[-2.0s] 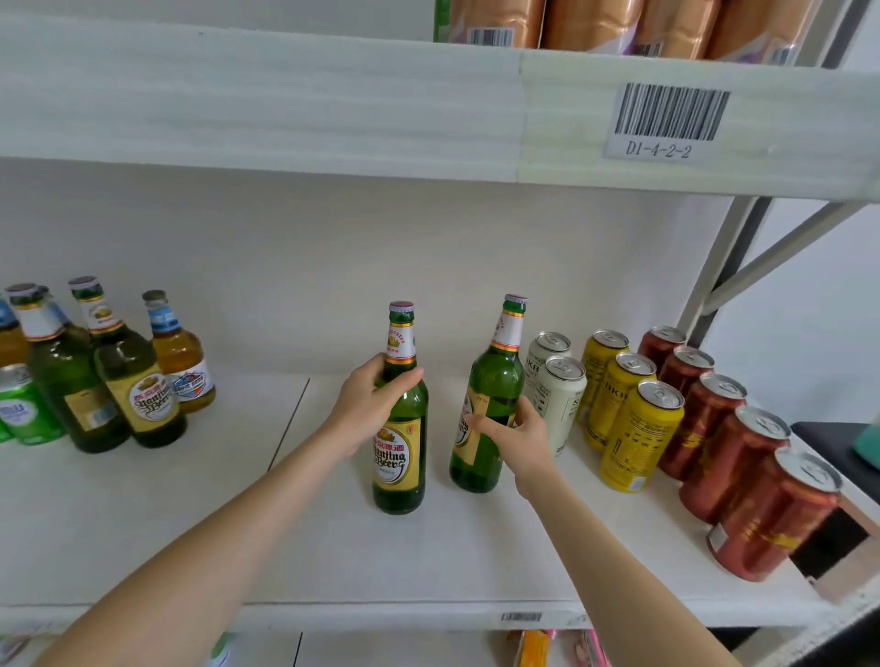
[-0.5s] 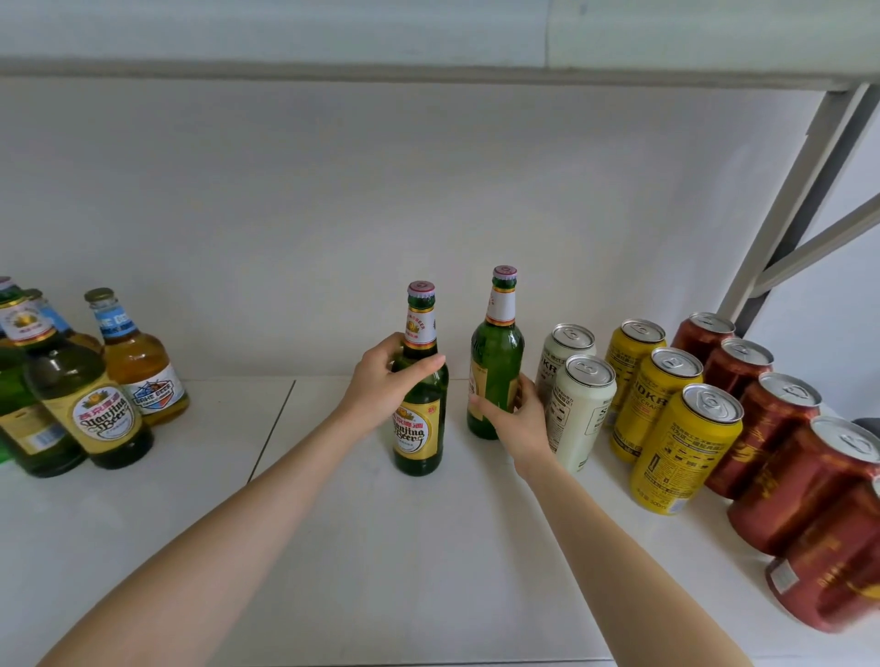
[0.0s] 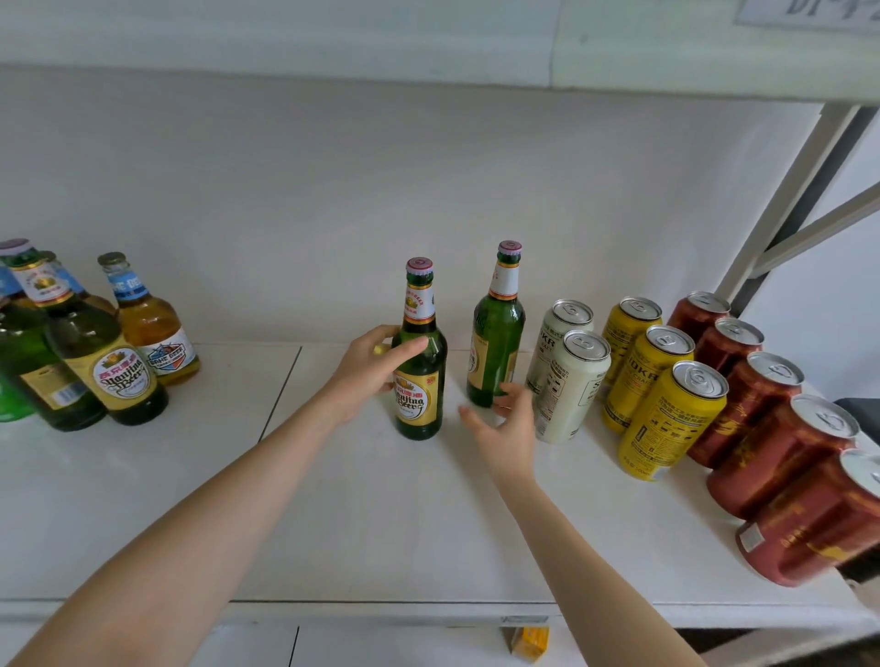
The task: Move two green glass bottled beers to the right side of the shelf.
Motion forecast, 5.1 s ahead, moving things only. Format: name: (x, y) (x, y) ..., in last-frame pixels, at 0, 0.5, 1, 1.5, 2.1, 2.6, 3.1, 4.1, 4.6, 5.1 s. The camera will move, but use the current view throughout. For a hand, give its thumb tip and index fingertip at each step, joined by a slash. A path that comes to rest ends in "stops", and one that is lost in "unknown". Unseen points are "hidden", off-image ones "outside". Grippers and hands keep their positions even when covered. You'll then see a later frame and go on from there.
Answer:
green glass beer bottle: (418, 362) (448, 387) (502, 397) (505, 375) (500, 367) (501, 365) (495, 374) stops
left hand: (430, 339)/(421, 331) (454, 363)/(452, 353) (513, 376)/(507, 365) (514, 355)/(493, 361) (509, 348)/(485, 354) (501, 355)/(485, 360) (433, 439)/(416, 410) (267, 638)/(273, 547) (50, 585)/(72, 501) outside/(7, 419)
right hand: (458, 407)/(496, 388) (429, 439)/(460, 401) (480, 449)/(508, 415) (483, 424)/(510, 393) (479, 417)/(507, 384) (484, 420)/(512, 394) (498, 477)/(529, 425) outside/(392, 567) (138, 607)/(193, 521) (94, 492)/(142, 424)

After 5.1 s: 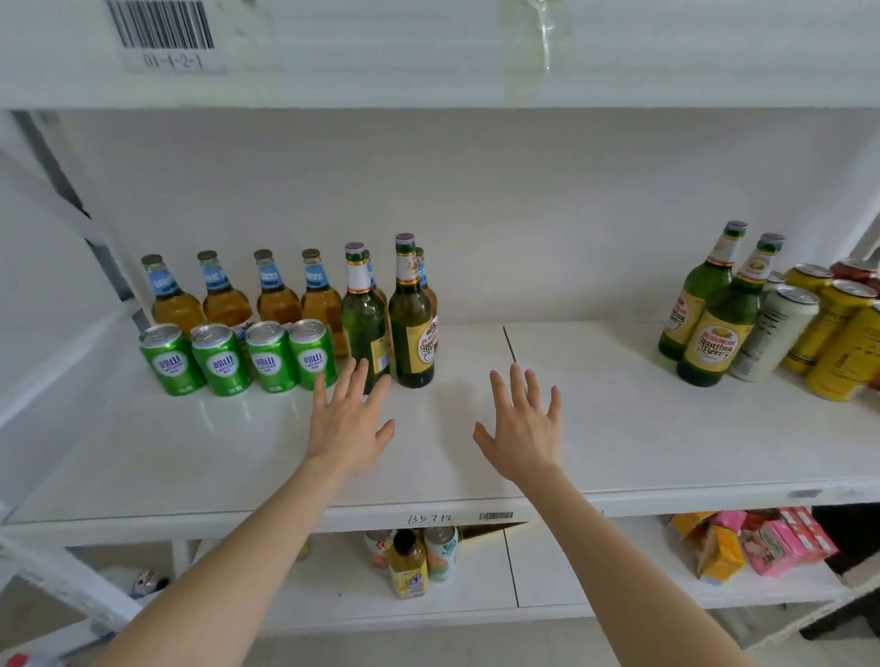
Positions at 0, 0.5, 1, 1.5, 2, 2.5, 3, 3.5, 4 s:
green glass beer bottle: (411, 320) (411, 320) (409, 319) (420, 326) (438, 354) (400, 411) (495, 440) (739, 470) (856, 391)
green glass beer bottle: (364, 323) (364, 323) (365, 329) (363, 330) (344, 373) (302, 431) (372, 441) (548, 459) (649, 396)
left hand: (394, 416)/(384, 371) (357, 334)/(333, 297) (376, 300)/(370, 285) (373, 293)/(366, 279) (342, 311)/(334, 300) (295, 358)/(295, 348) (380, 360)/(377, 344) (583, 378)/(568, 370) (694, 328)/(678, 331)
right hand: (475, 417)/(496, 367) (414, 362)/(443, 320) (391, 341)/(417, 318) (401, 353)/(424, 328) (424, 372)/(441, 360) (396, 422)/(416, 412) (476, 448)/(492, 435) (664, 463)/(673, 447) (760, 399)/(769, 390)

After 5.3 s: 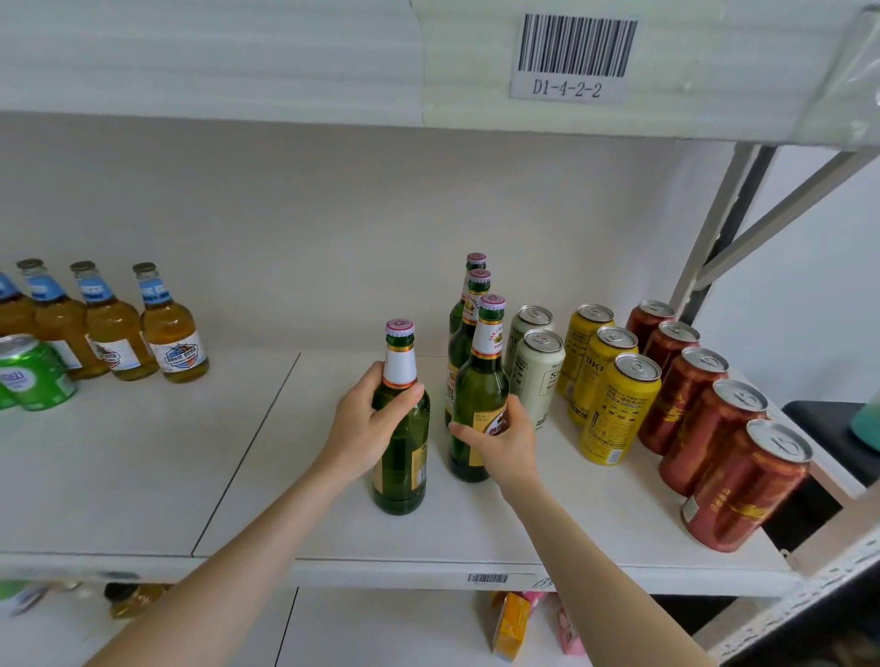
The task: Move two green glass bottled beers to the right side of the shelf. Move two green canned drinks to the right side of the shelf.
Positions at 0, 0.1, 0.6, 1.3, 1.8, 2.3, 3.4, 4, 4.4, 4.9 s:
green glass beer bottle: (400, 430) (401, 431) (398, 434) (399, 435) (410, 439) (457, 453) (486, 440) (493, 447) stops
left hand: (419, 387)/(411, 383) (421, 388)/(414, 385) (421, 400)/(412, 392) (406, 411)/(397, 406) (395, 434)/(397, 438) (458, 475)/(441, 449) (485, 461)/(467, 446) (428, 477)/(415, 446) (321, 537)/(323, 487) (118, 571)/(141, 514)
right hand: (451, 422)/(485, 394) (449, 423)/(482, 395) (457, 452)/(489, 417) (465, 458)/(497, 449) (408, 508)/(431, 465) (447, 515)/(469, 474) (478, 496)/(500, 462) (480, 509)/(534, 463) (413, 573)/(472, 512) (206, 572)/(264, 501)

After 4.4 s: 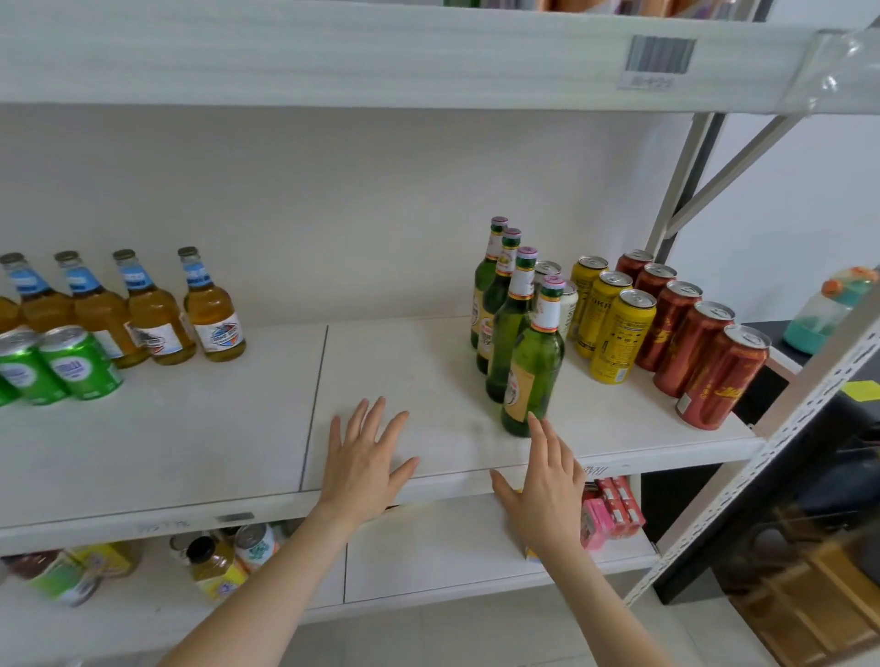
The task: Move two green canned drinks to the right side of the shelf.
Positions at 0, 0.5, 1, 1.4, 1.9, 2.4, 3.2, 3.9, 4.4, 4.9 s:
green drink can: (81, 363) (81, 363) (81, 363) (81, 363) (81, 363) (78, 362) (40, 377) outside (1, 474) (206, 445)
green drink can: (30, 369) (30, 369) (30, 369) (30, 369) (30, 369) (40, 370) outside outside outside (128, 442)
left hand: (413, 457)/(398, 424) (249, 506)/(247, 464) (162, 460)/(171, 422) (38, 441)/(52, 396) outside (24, 366)/(30, 321) outside outside outside (117, 418)/(117, 385)
right hand: (491, 474)/(531, 420) (327, 495)/(366, 432) (233, 449)/(273, 392) (111, 426)/(157, 374) (23, 408)/(72, 357) (57, 381)/(106, 346) (35, 391)/(66, 363) outside (15, 482)/(68, 446) (212, 456)/(246, 425)

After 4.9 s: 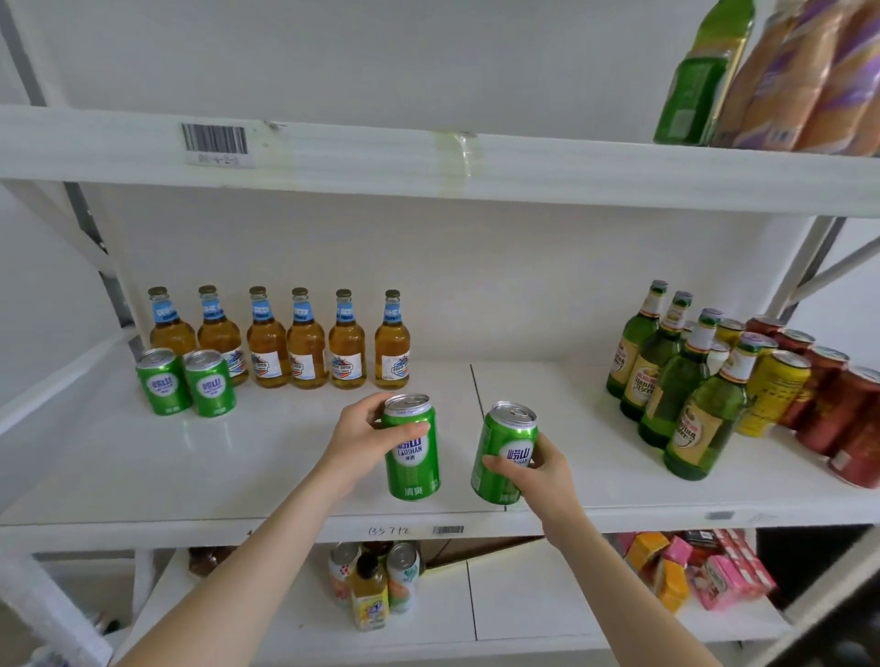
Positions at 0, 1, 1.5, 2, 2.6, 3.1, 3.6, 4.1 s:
green drink can: (505, 452) (616, 394) (589, 374) (580, 371) stops
green drink can: (410, 447) (565, 397) (551, 373) (544, 376) (541, 378) (589, 396) (600, 395) (591, 389)
left hand: (425, 424)/(414, 398) (583, 390)/(565, 364) (572, 370)/(551, 348) (563, 374)/(543, 352) (549, 377)/(538, 367) (602, 391)/(592, 381) (616, 390)/(598, 385) (600, 386)/(587, 383)
right hand: (485, 464)/(502, 441) (603, 400)/(613, 382) (575, 377)/(589, 365) (567, 375)/(582, 360) (566, 404)/(583, 388) (584, 419)/(594, 398) (592, 415)/(602, 397) (584, 409)/(594, 392)

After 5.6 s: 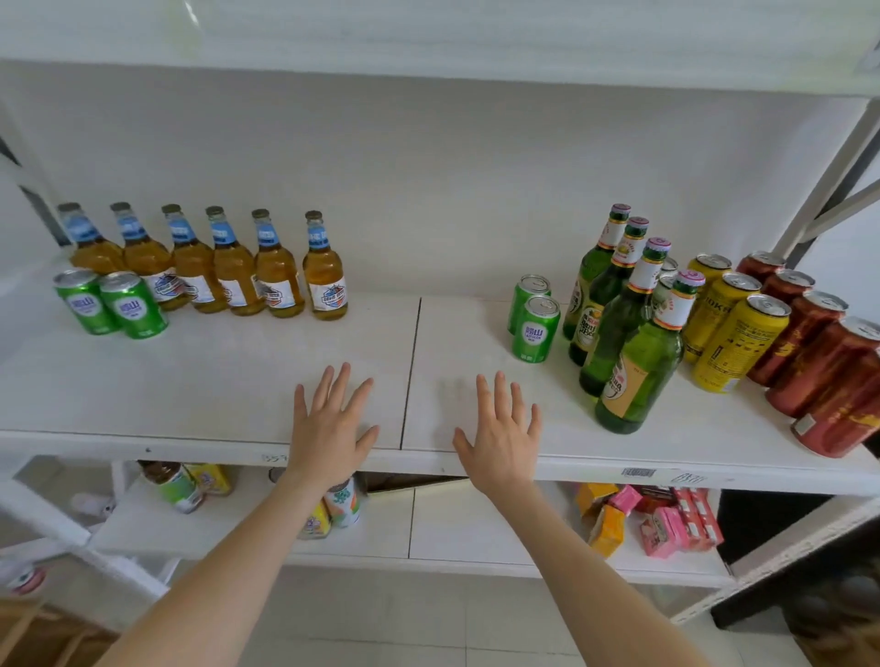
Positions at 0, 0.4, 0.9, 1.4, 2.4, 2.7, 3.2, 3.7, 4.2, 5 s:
green drink can: (133, 305) (133, 305) (133, 305) (133, 305) (145, 307) (142, 309) (129, 332) (91, 363) (117, 381) (304, 397)
green drink can: (87, 301) (87, 301) (87, 301) (87, 301) (94, 302) (87, 303) (47, 327) (3, 358) (22, 368) (203, 369)
left hand: (376, 425)/(367, 381) (274, 438)/(271, 389) (197, 401)/(196, 356) (73, 364)/(75, 319) (97, 300)/(94, 277) (92, 300)/(88, 279) (53, 317)/(47, 303) outside/(8, 331) (13, 353)/(26, 336) (208, 356)/(198, 334)
right hand: (457, 421)/(486, 370) (355, 424)/(392, 373) (256, 391)/(292, 349) (136, 353)/(175, 317) (117, 322)/(158, 292) (110, 321)/(157, 291) (95, 339)/(143, 324) (55, 372)/(105, 357) (81, 389)/(131, 375) (273, 408)/(313, 389)

